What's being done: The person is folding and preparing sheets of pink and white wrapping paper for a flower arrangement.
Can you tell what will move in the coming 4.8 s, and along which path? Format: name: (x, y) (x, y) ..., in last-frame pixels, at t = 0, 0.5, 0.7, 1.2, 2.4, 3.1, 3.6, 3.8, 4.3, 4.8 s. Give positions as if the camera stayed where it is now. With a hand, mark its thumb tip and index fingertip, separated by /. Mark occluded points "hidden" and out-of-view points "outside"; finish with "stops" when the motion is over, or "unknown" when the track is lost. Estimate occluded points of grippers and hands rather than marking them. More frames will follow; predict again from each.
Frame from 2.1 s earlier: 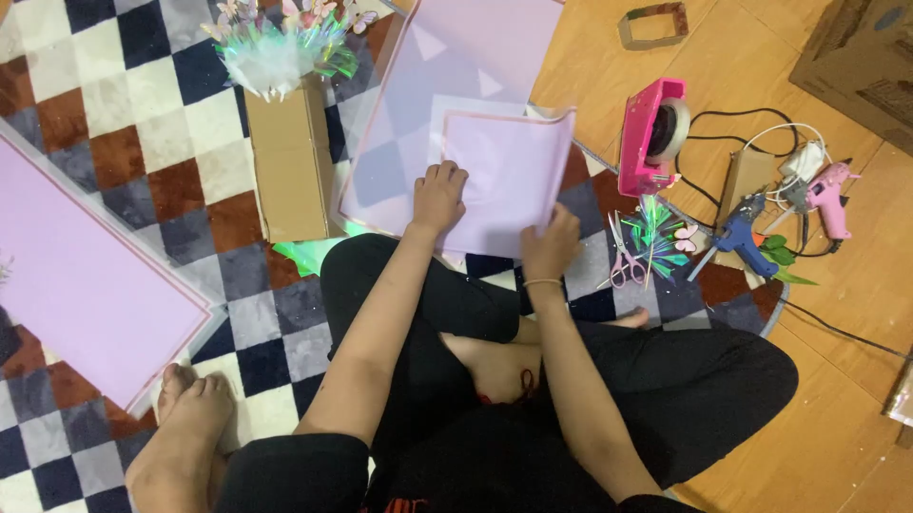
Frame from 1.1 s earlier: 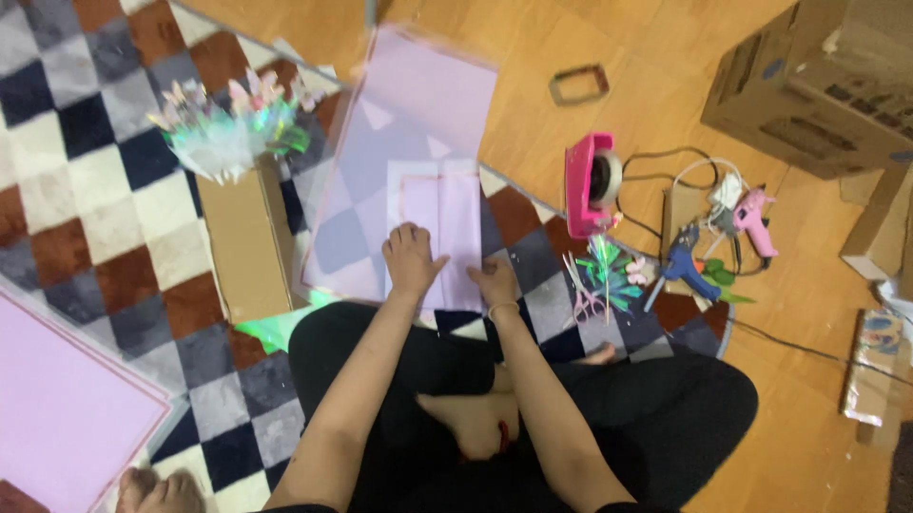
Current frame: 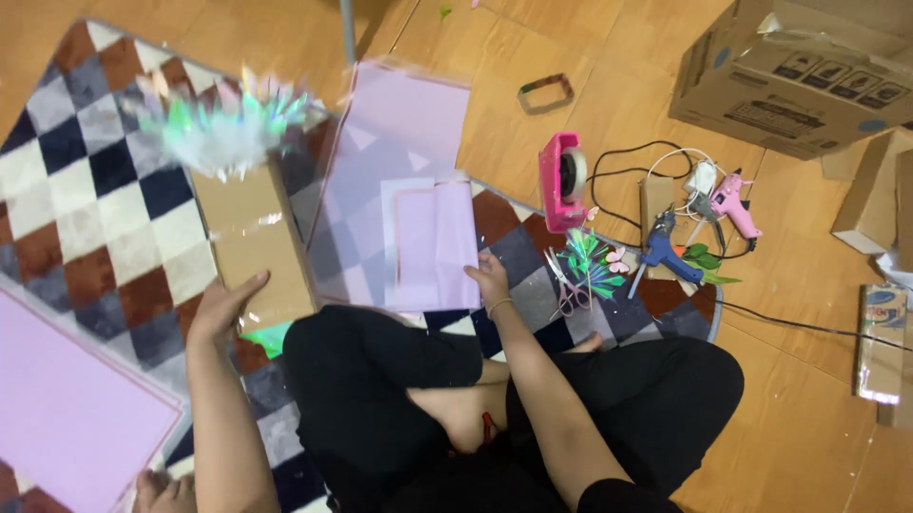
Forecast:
small folded lilac wrapping sheet: (431, 245) (418, 229) (416, 235) (421, 232) (432, 236) (440, 242) (409, 218) (403, 219) stops
cardboard box with butterfly bouquet: (250, 221) (476, 212) (474, 212) (483, 213) (486, 196) (488, 191) (504, 170) stops
left hand: (277, 268)/(255, 266) (479, 265)/(458, 246) (475, 250)/(458, 254) (447, 238)/(445, 239) (456, 245)/(451, 236) (406, 242)/(403, 242) (351, 229)/(348, 228) (345, 233)/(340, 237) (340, 235)/(339, 229) (333, 238)/(329, 234)
right hand: (465, 265)/(474, 256) (478, 267)/(484, 261) (489, 259)/(493, 257) (519, 263)/(520, 260) (500, 226)/(505, 212) (502, 227)/(507, 212) (495, 221)/(501, 212) (465, 253)/(483, 247) (476, 257)/(482, 259) (469, 262)/(476, 258)

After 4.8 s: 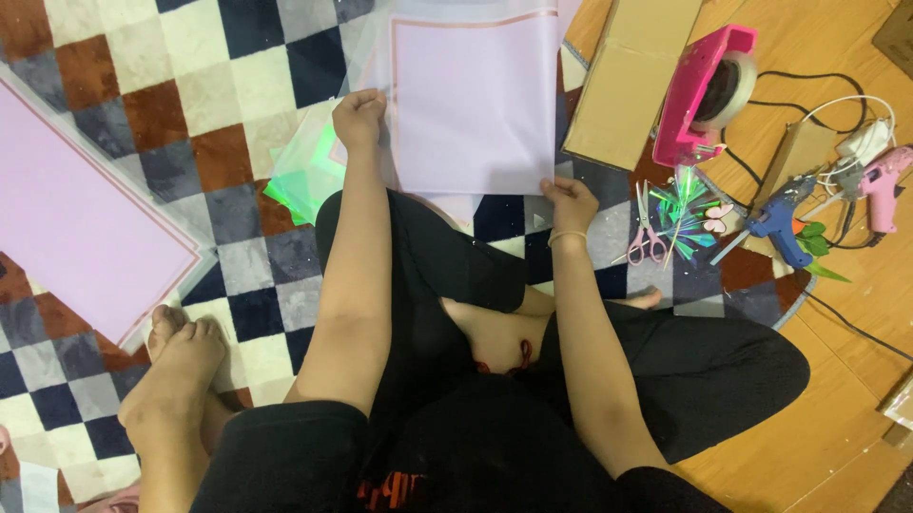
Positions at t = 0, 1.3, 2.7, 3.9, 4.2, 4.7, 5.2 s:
small folded lilac wrapping sheet: (469, 103) (441, 77) (515, 110) (552, 158) (551, 165) (542, 152) (537, 149)
cardboard box with butterfly bouquet: (632, 71) (664, 54) (444, 71) (373, 49) stops
left hand: (382, 102)/(378, 94) (341, 90)/(342, 82) (413, 139)/(386, 88) (481, 148)/(465, 138) (476, 143)/(456, 133) (459, 143)/(456, 138) (453, 142)/(451, 137)
right hand: (541, 181)/(550, 177) (638, 182)/(660, 161) (493, 202)/(517, 173) (602, 206)/(611, 205) (598, 213)/(608, 211) (606, 225)/(611, 216) (619, 216)/(620, 218)

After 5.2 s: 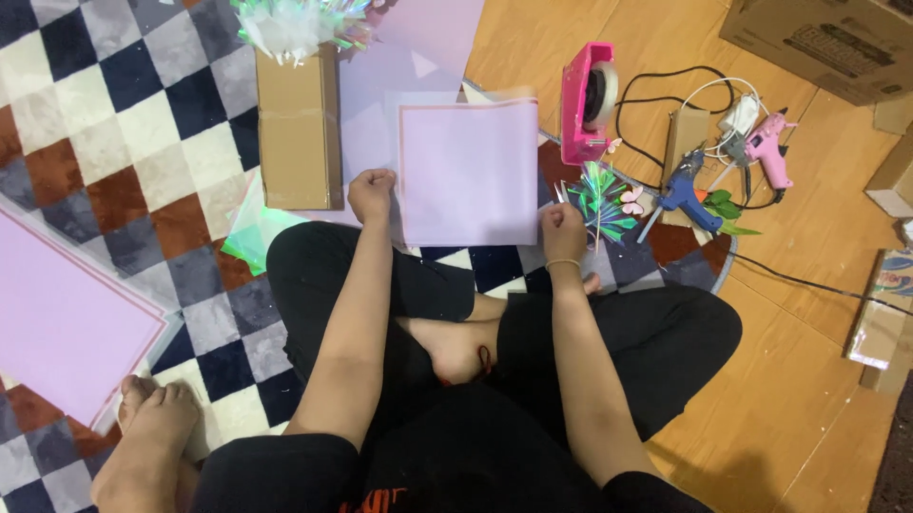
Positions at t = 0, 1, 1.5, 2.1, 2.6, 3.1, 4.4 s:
right hand: (547, 214)/(549, 216) (563, 258)/(556, 248) (516, 196)/(522, 171) (513, 195)/(521, 169) (561, 260)/(556, 254) (565, 216)/(569, 212) (454, 168)/(468, 136)

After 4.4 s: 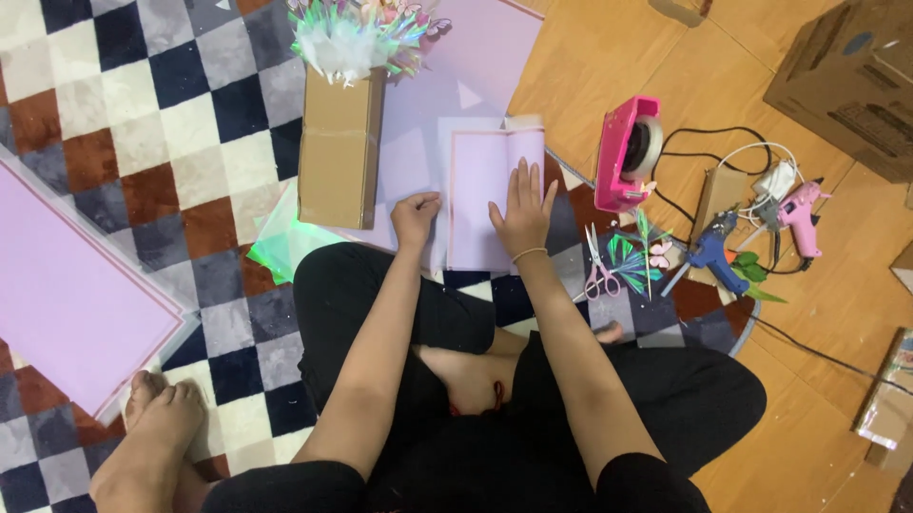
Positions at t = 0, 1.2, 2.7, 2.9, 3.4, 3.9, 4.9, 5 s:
left hand: (437, 203)/(435, 195) (434, 202)/(430, 196) (435, 213)/(428, 204) (439, 231)/(430, 221) (438, 243)/(433, 236) (436, 238)/(432, 230) (429, 218)/(432, 214) (428, 221)/(432, 218)
right hand: (492, 200)/(511, 170) (477, 207)/(506, 169) (472, 204)/(503, 168) (472, 204)/(502, 169) (476, 200)/(503, 168) (507, 246)/(505, 227) (481, 251)/(483, 216) (483, 246)/(487, 213)

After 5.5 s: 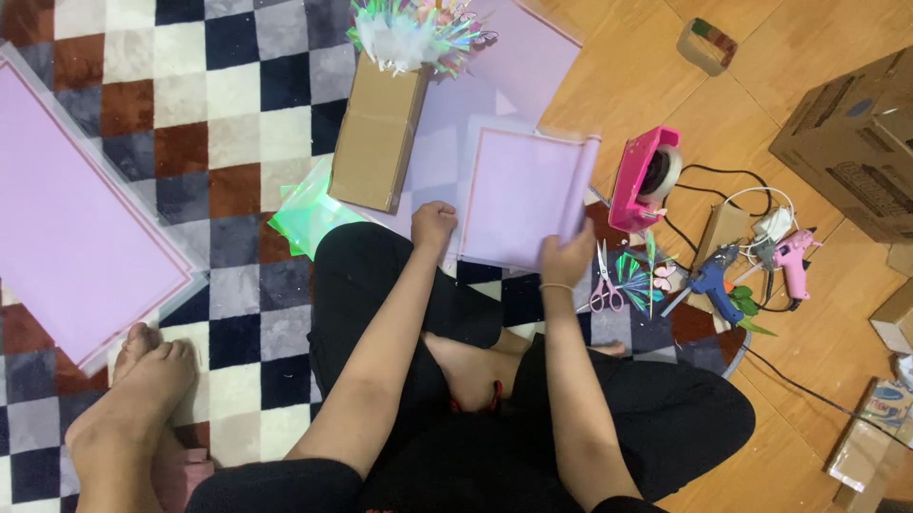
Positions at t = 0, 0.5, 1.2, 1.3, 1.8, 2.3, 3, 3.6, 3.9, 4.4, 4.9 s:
right hand: (555, 240)/(589, 218) (573, 252)/(590, 251) (561, 265)/(587, 261) (566, 264)/(588, 264) (566, 250)/(574, 254) (568, 242)/(577, 246) (582, 236)/(591, 234) (582, 235)/(588, 238) (581, 239)/(588, 240) (581, 234)/(590, 240) (559, 246)/(578, 234)

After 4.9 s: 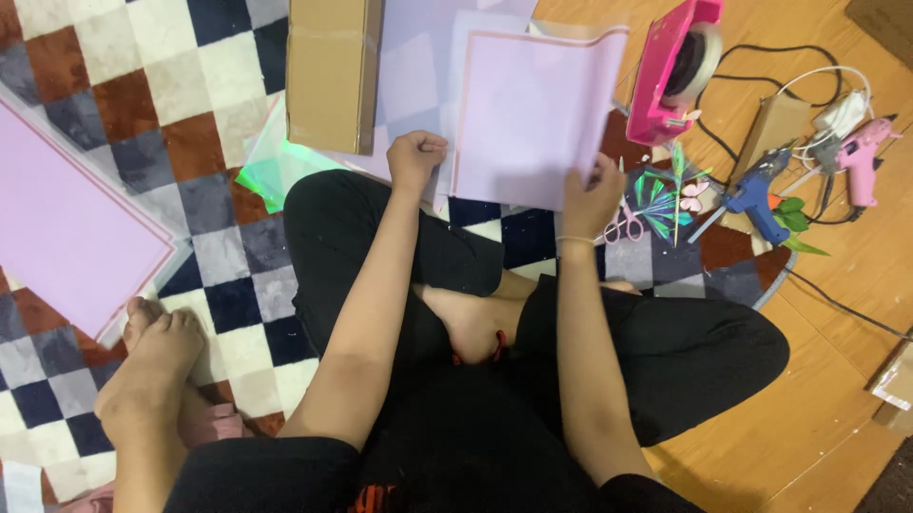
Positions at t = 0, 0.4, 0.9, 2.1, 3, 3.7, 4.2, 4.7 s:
small folded lilac wrapping sheet: (531, 117) (509, 128) (505, 125) (507, 119) stops
left hand: (442, 154)/(443, 143) (448, 163)/(445, 155) (448, 161)/(448, 151) (440, 160)/(440, 148) (517, 145)/(527, 108) (460, 67)/(441, 62) (453, 64)/(454, 61) (454, 68)/(450, 58)
right hand: (570, 175)/(592, 158) (546, 174)/(535, 159) (515, 169)/(523, 135) (514, 173)/(524, 136) (511, 176)/(522, 137) (519, 151)/(526, 125) stops

